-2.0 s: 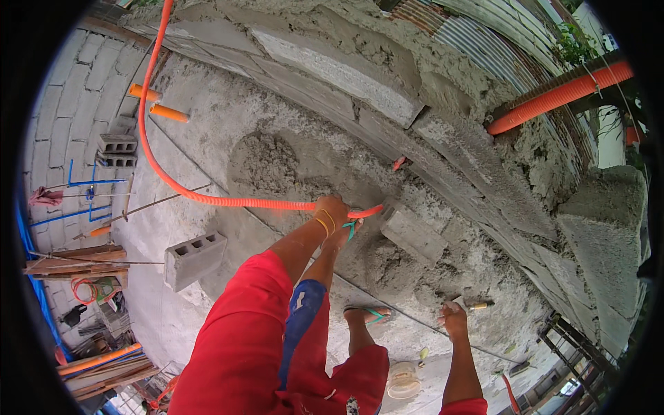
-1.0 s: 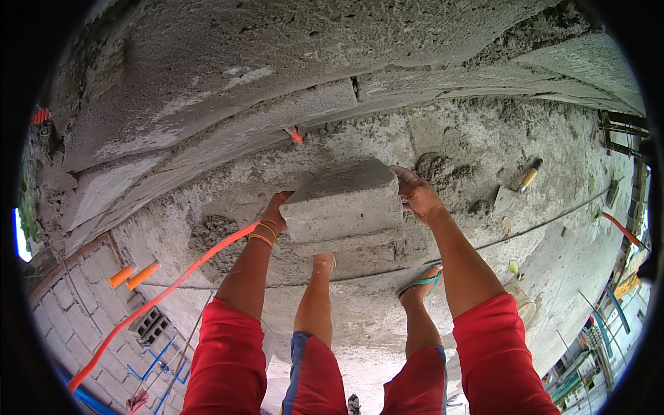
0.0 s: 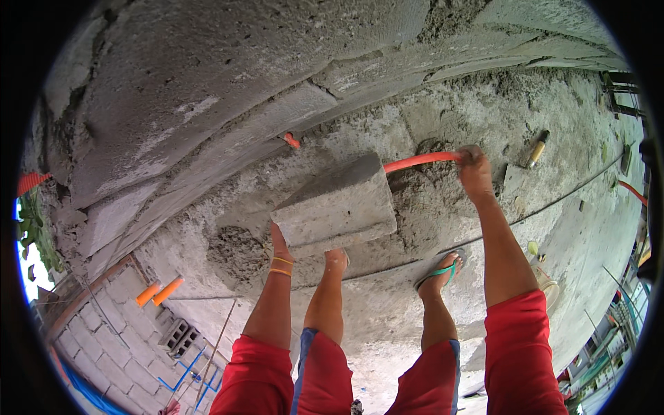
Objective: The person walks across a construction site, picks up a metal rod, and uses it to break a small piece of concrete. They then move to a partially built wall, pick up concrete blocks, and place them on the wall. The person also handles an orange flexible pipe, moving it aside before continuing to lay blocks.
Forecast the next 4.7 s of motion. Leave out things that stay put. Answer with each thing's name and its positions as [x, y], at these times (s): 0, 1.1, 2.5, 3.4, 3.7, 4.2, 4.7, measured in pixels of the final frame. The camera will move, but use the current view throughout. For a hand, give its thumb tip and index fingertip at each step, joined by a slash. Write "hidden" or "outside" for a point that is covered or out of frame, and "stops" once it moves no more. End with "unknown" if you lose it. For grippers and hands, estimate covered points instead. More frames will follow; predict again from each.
grey hollow concrete block: [336, 206] [355, 252] [420, 214] hidden hidden hidden hidden
orange flexible corrugated pipe: [420, 160] hidden [485, 140] [485, 140] [485, 140] [485, 140] hidden
left hand: [296, 215]/[296, 205] [560, 291]/[567, 254] [331, 245]/[338, 222] unknown

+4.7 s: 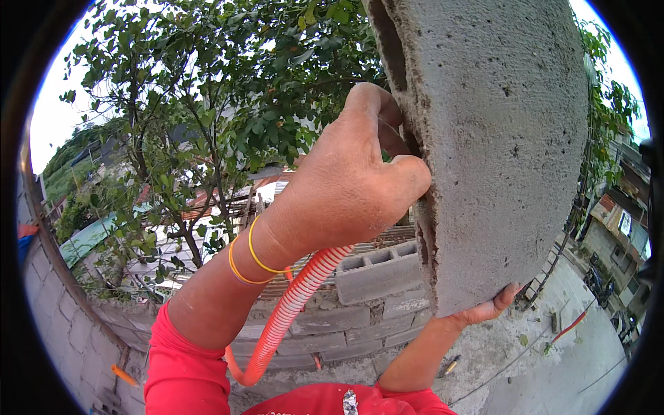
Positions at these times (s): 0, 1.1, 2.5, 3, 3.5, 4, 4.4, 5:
grey hollow concrete block: [488, 145] [451, 116] [255, 164] [245, 151] [247, 165] [261, 168] [262, 188] [268, 206]
orange flexible corrugated pipe: [311, 278] [319, 155] [323, 220] stops
left hand: [394, 180]/[385, 125] [218, 193]/[217, 161] [190, 181]/[213, 163] [184, 176]/[204, 158] [167, 128]/[180, 120] [206, 148]/[205, 155] [209, 187]/[208, 193] [222, 223]/[217, 229]
right hand: [513, 288]/[509, 253] [478, 269]/[488, 240] [395, 245]/[406, 219] [371, 227]/[389, 204] [363, 233]/[384, 201] [353, 225]/[363, 188] [342, 211]/[353, 186] [329, 223]/[340, 197]

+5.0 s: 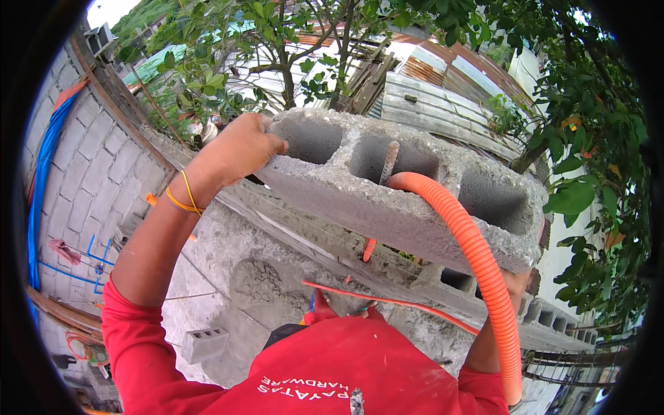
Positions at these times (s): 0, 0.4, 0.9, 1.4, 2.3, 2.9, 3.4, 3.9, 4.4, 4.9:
grey hollow concrete block: [399, 187] [387, 201] [371, 207] [372, 209] [368, 212] [375, 211] [371, 224] [365, 230] stops
left hand: [283, 145]/[273, 150] [290, 163]/[283, 163] [298, 171]/[291, 169] [298, 173]/[292, 171] [299, 183]/[296, 183] [297, 178]/[294, 177] [307, 195]/[304, 191] [308, 202]/[305, 198] [312, 206]/[306, 202] [312, 209]/[304, 207]
right hand: [481, 270]/[523, 211] [445, 271]/[490, 212] [430, 277]/[476, 234] [427, 278]/[470, 235] [419, 276]/[462, 228] [420, 284]/[465, 240] [413, 286]/[449, 248] [415, 282]/[442, 247] [415, 286]/[439, 240] [415, 285]/[437, 236]

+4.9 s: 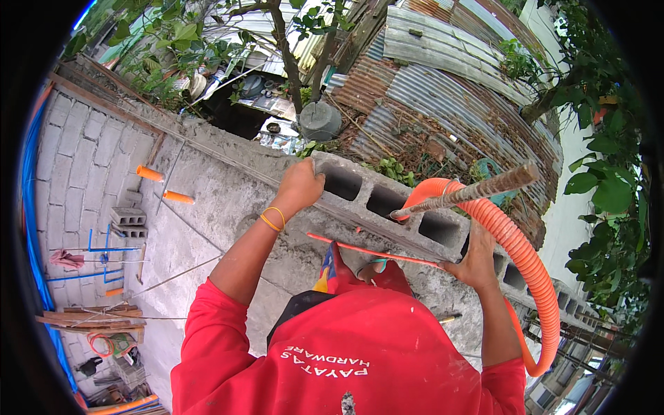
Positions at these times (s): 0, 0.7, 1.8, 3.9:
left hand: [322, 176]/[311, 173] [323, 173]/[308, 167] [316, 179]/[331, 182] [478, 247]/[468, 231]
right hand: [446, 267]/[475, 214] [438, 266]/[467, 220] [450, 238]/[460, 222] [538, 287]/[543, 291]

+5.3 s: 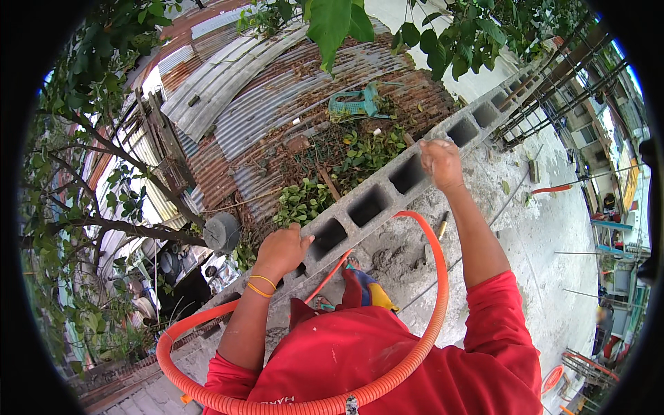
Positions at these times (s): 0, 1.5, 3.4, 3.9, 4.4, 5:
metal trowel with wooden handle: [441, 230] [441, 230] [438, 242] [429, 282] [419, 288] [513, 200]
left hand: [310, 238]/[293, 235] [314, 255]/[306, 230] unknown
right hand: [426, 138]/[433, 160] [420, 355]/[420, 359] [440, 244]/[436, 239] [434, 290]/[435, 285] [428, 295]/[425, 290] [536, 226]/[539, 213]

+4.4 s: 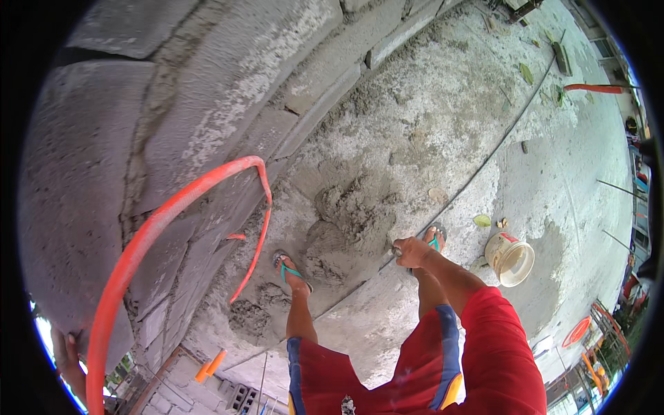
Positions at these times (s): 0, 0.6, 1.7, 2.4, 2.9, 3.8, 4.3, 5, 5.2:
metal trowel with wooden handle: [389, 245] hidden hidden hidden hidden hidden hidden [446, 323] [448, 320]
left hand: [72, 344]/[60, 329] [80, 336]/[64, 322] [78, 331]/[65, 320] [74, 331]/[64, 319] [75, 328]/[65, 315] [79, 325]/[67, 313] [75, 327]/[66, 313] [73, 348]/[64, 332] [70, 343]/[68, 334]

